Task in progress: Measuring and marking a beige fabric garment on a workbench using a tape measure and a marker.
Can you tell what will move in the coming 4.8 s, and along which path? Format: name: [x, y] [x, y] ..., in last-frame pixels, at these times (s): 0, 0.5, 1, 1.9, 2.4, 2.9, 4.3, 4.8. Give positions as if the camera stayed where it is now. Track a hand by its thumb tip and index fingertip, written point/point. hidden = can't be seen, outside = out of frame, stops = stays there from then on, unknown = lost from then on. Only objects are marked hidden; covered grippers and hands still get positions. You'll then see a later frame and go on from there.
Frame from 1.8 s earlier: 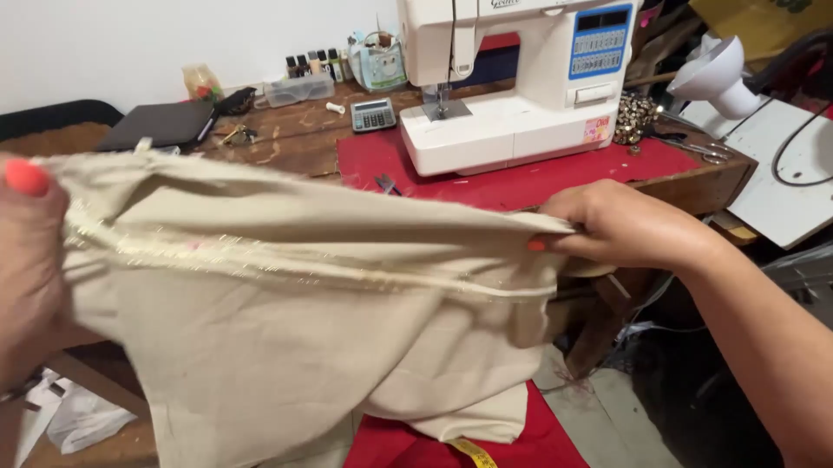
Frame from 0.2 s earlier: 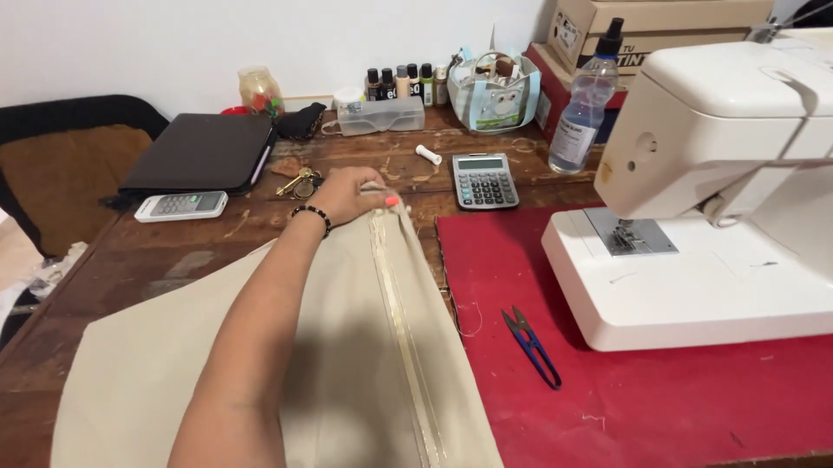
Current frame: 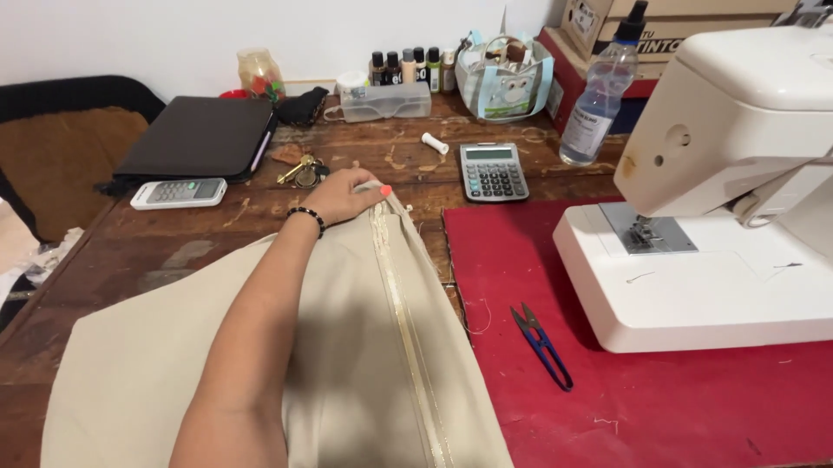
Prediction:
beige fabric garment: [312, 351] [297, 379] [274, 375] [212, 377] [209, 367] [196, 370] [199, 329] [201, 341]
left hand: [389, 194]/[383, 189] [208, 106]/[198, 109] [11, 217]/outside [354, 310]/[364, 286] [407, 326]/[407, 270] [420, 327]/[417, 274] [421, 308]/[423, 260] [418, 305]/[424, 257]

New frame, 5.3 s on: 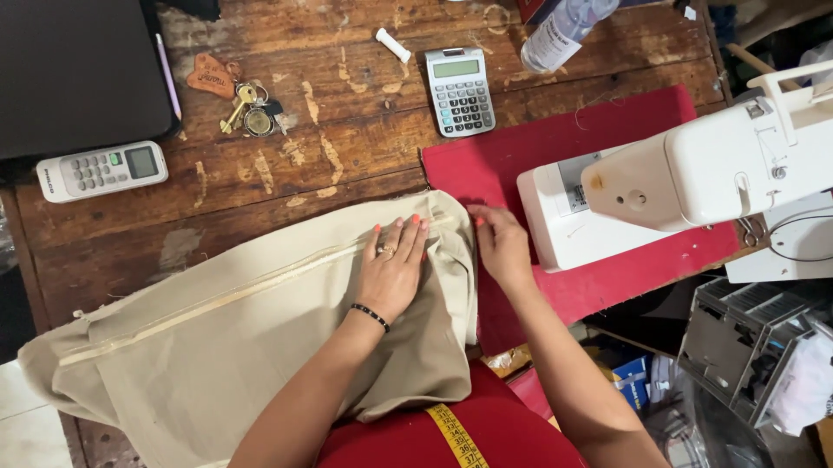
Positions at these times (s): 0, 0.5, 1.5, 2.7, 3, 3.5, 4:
beige fabric garment: [267, 331] [271, 335] [274, 331] [315, 329] [300, 347] [290, 329] [281, 326]
left hand: [418, 257]/[426, 225] [424, 257]/[424, 226] [423, 262]/[433, 227] [124, 407]/[65, 410] [5, 425]/[3, 428] [83, 306]/[90, 282] [441, 263]/[435, 224]
right hand: [482, 221]/[471, 209] [476, 215]/[484, 208] [490, 222]/[495, 215] [425, 225]/[426, 216] [417, 236]/[428, 217] [417, 232]/[429, 214] [444, 185]/[441, 177]

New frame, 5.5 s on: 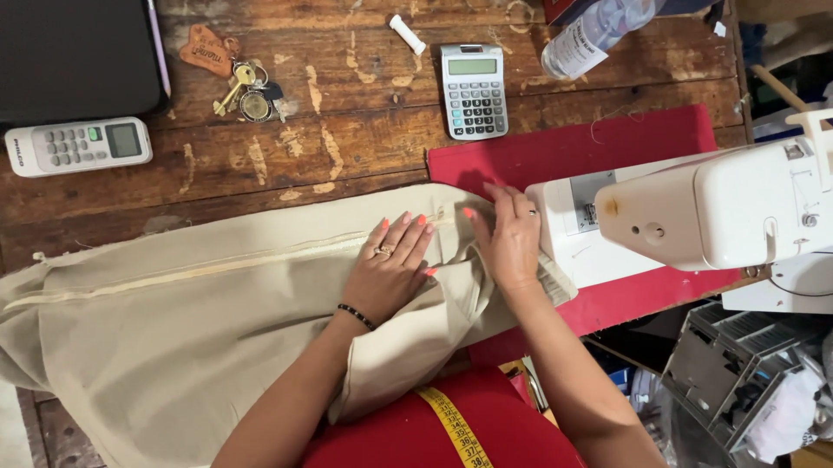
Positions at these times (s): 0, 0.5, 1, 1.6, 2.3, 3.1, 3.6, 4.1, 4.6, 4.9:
left hand: [433, 266]/[433, 227] [434, 266]/[435, 227] [418, 272]/[419, 235] [337, 297]/[305, 252] [437, 263]/[441, 227] stops
right hand: [469, 211]/[486, 185] [481, 212]/[488, 195] [441, 216]/[441, 203] [441, 220]/[456, 205] [447, 216]/[454, 212] [470, 223]/[457, 214] [445, 211]/[445, 207] [460, 223]/[449, 221] [453, 226]/[448, 225] [453, 225]/[449, 224]

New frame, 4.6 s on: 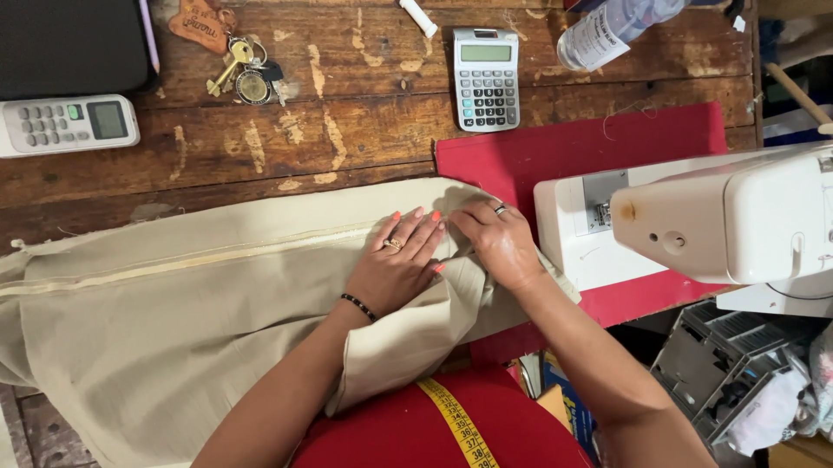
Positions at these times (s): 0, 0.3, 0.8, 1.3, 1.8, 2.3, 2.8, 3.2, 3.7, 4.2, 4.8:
right hand: [460, 222]/[454, 220] [460, 221]/[456, 220] [457, 217]/[456, 217] [460, 216]/[459, 216] [454, 219]/[453, 216] [452, 219]/[452, 219] [458, 217]/[458, 217] [456, 219]/[455, 219] [455, 224]/[454, 217] [451, 223]/[450, 218] [473, 210]/[485, 178]

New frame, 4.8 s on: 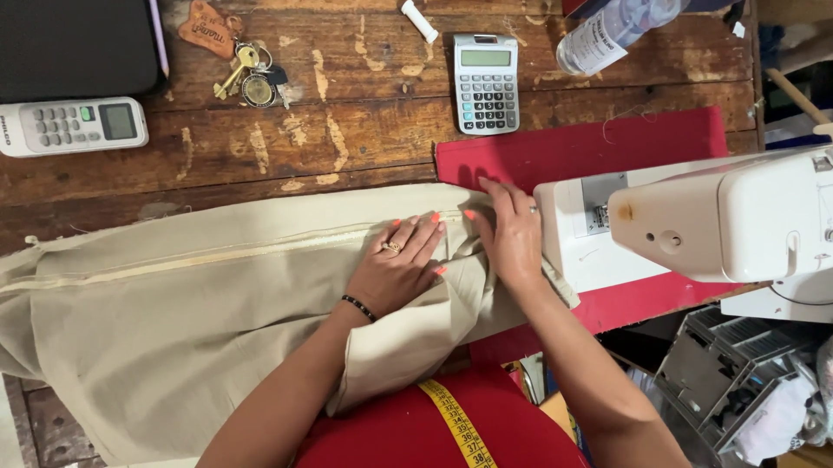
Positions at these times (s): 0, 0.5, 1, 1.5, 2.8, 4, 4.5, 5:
yellow and white tape measure: [458, 423] [458, 423] [458, 423] [458, 423] [458, 423] [458, 423] [458, 423] [325, 411]
left hand: [444, 264]/[444, 226] [446, 268]/[439, 230] [348, 292]/[329, 245] [141, 338]/[102, 306] [52, 297]/[26, 267] unknown
right hand: [471, 212]/[481, 180] [455, 235]/[441, 220] [455, 240]/[447, 217] [467, 245]/[453, 207] [180, 365]/[157, 330] outside outside unknown

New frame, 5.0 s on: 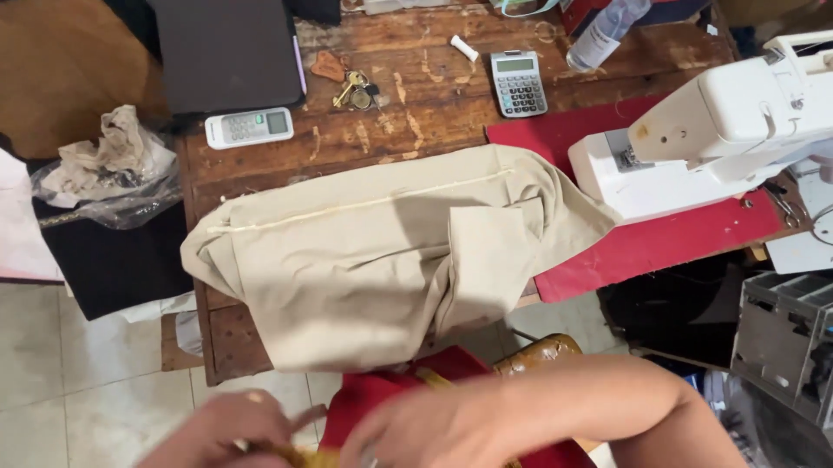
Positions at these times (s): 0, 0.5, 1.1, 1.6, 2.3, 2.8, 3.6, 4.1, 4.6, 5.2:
yellow and white tape measure: [371, 362] [309, 336] [457, 224] [498, 247] [479, 267] [457, 253] [464, 256] stops

